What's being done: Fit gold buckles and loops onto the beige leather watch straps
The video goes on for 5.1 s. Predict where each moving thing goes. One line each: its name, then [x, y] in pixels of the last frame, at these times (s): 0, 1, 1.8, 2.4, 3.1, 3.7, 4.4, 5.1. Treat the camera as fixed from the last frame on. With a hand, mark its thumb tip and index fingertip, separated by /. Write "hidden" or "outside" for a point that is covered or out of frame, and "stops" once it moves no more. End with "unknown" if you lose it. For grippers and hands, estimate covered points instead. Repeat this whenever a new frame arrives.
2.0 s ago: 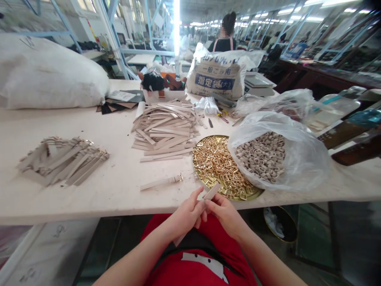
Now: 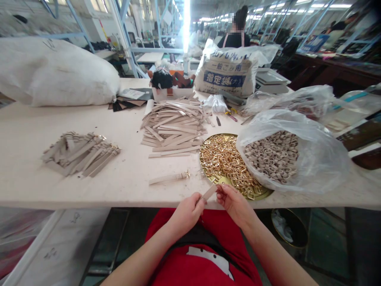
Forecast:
beige leather watch strap: [201, 202] [203, 201] [202, 203] [201, 205] [201, 205] [203, 197] [207, 195] [208, 190]
gold buckle: [218, 188] [209, 203] [208, 205] [207, 205] [206, 205] [203, 196] hidden hidden
small beige leather loop: hidden hidden hidden hidden hidden hidden [270, 154] [217, 186]
left hand: [204, 199]/[204, 208] [210, 199]/[207, 205] [209, 202]/[204, 209] [207, 201]/[203, 210] [208, 205]/[203, 210] [209, 199]/[204, 198] [214, 192]/[209, 199] [214, 187]/[210, 196]
right hand: [221, 186]/[220, 188] [212, 196]/[211, 199] [209, 202]/[208, 196] [208, 205]/[208, 203] [209, 203]/[207, 203] [210, 201]/[208, 204] [269, 157]/[266, 156] [222, 183]/[221, 188]

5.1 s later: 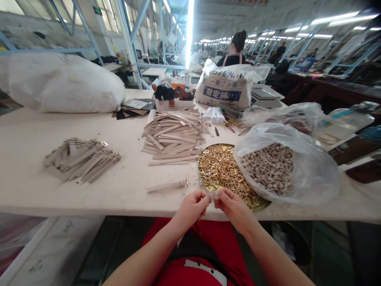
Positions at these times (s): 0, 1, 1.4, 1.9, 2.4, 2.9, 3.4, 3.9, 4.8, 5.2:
beige leather watch strap: [205, 199] [203, 205] [196, 210] [199, 208] [200, 210] [199, 211] [198, 215] stops
gold buckle: hidden [210, 203] [211, 202] [207, 205] [205, 211] [207, 211] [217, 207] [216, 212] [215, 218] [216, 212]
small beige leather loop: [215, 195] [211, 203] [211, 203] [207, 204] [207, 208] [209, 216] [207, 212] [205, 217] stops
left hand: [212, 196]/[207, 205] [206, 206]/[203, 215] [205, 206]/[203, 213] [205, 207]/[202, 217] [202, 211]/[205, 203] [204, 212]/[201, 210] [207, 221]/[206, 215] [206, 221]/[206, 219] [208, 223]/[204, 227] [205, 219]/[201, 226]
right hand: [219, 192]/[218, 197] [214, 202]/[212, 200] [215, 201]/[213, 200] [209, 206]/[208, 201] [209, 206]/[210, 209] [210, 210]/[205, 211] [211, 206]/[215, 209] [209, 214]/[209, 214] [209, 217]/[202, 212] [210, 211]/[203, 208]

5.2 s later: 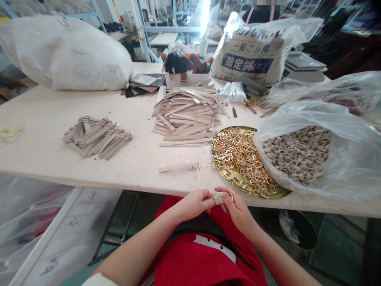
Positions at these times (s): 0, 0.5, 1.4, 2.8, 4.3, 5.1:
beige leather watch strap: [211, 200] [210, 198] [181, 173] stops
beige leather watch strap: [180, 145] [180, 145] [180, 144] [221, 209] [216, 203] [216, 192]
gold buckle: [230, 196] [227, 195] [201, 171] stops
small beige leather loop: [219, 199] [217, 197] [197, 171] stops
small beige leather loop: hidden hidden hidden [293, 164] [236, 185] [234, 185]
left hand: [217, 202]/[213, 208] [215, 200]/[213, 205] [185, 147]/[185, 147] [229, 198]/[235, 192] [225, 198]/[228, 199] [218, 193]/[219, 201]
right hand: [223, 195]/[216, 191] [223, 192]/[214, 191] [213, 183]/[209, 178] [291, 167]/[294, 170] [238, 184]/[237, 183] [237, 186]/[234, 182]

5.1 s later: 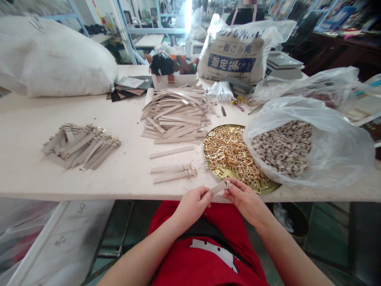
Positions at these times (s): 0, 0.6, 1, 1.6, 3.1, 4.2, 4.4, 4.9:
beige leather watch strap: [208, 195] [208, 196] [201, 192] [207, 190] [206, 196] [210, 194] [205, 198] [204, 202]
gold buckle: hidden hidden [230, 162] [223, 175] [216, 188] [213, 197] stops
small beige leather loop: [227, 185] [216, 190] [207, 184] hidden hidden [206, 196] hidden hidden
left hand: [212, 194]/[213, 203] [212, 200]/[214, 186] [208, 183]/[210, 189] [221, 177]/[218, 180] [213, 194]/[213, 200] stops
right hand: [230, 186]/[227, 181] [219, 194]/[217, 183] [231, 166]/[230, 167] [222, 179]/[222, 181] [221, 187]/[221, 184] [215, 196]/[214, 187] [214, 194]/[213, 188] [213, 195]/[212, 190]

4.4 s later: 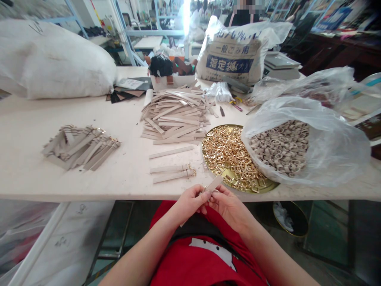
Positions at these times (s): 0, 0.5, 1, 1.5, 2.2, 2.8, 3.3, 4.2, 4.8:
beige leather watch strap: [204, 197] [203, 201] [205, 200] [205, 199] [206, 190] [208, 190] [210, 189] [212, 190] [209, 191]
gold buckle: [211, 195] [211, 196] [211, 197] [210, 197] hidden hidden hidden [220, 186] [213, 191]
small beige leather loop: hidden hidden hidden hidden hidden [275, 153] [275, 153] [221, 186] [215, 188]
left hand: [211, 193]/[207, 200] [211, 191]/[208, 199] [210, 196]/[208, 205] [210, 197]/[207, 207] [214, 191]/[212, 193] [217, 187]/[212, 194] [219, 187]/[213, 194] [217, 192]/[217, 198] [211, 194]/[212, 188]
right hand: [212, 193]/[211, 188] [211, 194]/[210, 190] [213, 194]/[210, 194] [213, 197]/[210, 195] [227, 187]/[223, 187] [274, 156]/[276, 156] [275, 154]/[277, 155] [223, 187]/[222, 183] [217, 192]/[215, 194]

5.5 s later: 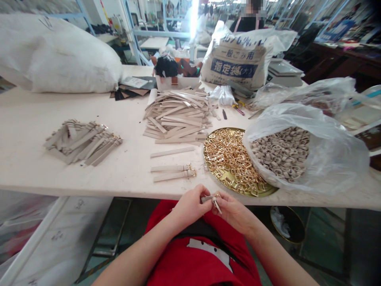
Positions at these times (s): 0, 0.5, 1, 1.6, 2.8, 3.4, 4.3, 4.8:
beige leather watch strap: [206, 199] [205, 202] [207, 209] [205, 213] [202, 205] [193, 199] [174, 177] [174, 177]
beige leather watch strap: [173, 152] [173, 152] [173, 152] [173, 152] [173, 152] [173, 152] [173, 152] [185, 150]
gold buckle: [216, 195] [221, 195] [220, 207] [221, 207] [218, 198] [207, 188] [193, 175] [193, 175]
small beige leather loop: hidden [208, 201] [209, 206] [210, 211] [208, 204] [197, 198] [184, 176] [184, 176]
small beige leather loop: [215, 203] [213, 200] [213, 209] [213, 210] [212, 203] [200, 198] [189, 175] [189, 175]
left hand: [212, 201]/[209, 200] [214, 208]/[213, 198] [211, 211]/[214, 213] [209, 212]/[215, 211] [211, 207]/[206, 216] [196, 200]/[193, 208] [178, 161]/[177, 158] [183, 155]/[183, 154]
right hand: [216, 198]/[217, 202] [215, 198]/[215, 196] [215, 208]/[212, 210] [217, 208]/[214, 209] [217, 201]/[212, 196] [202, 194]/[200, 197] [204, 183]/[200, 179] [205, 183]/[201, 180]

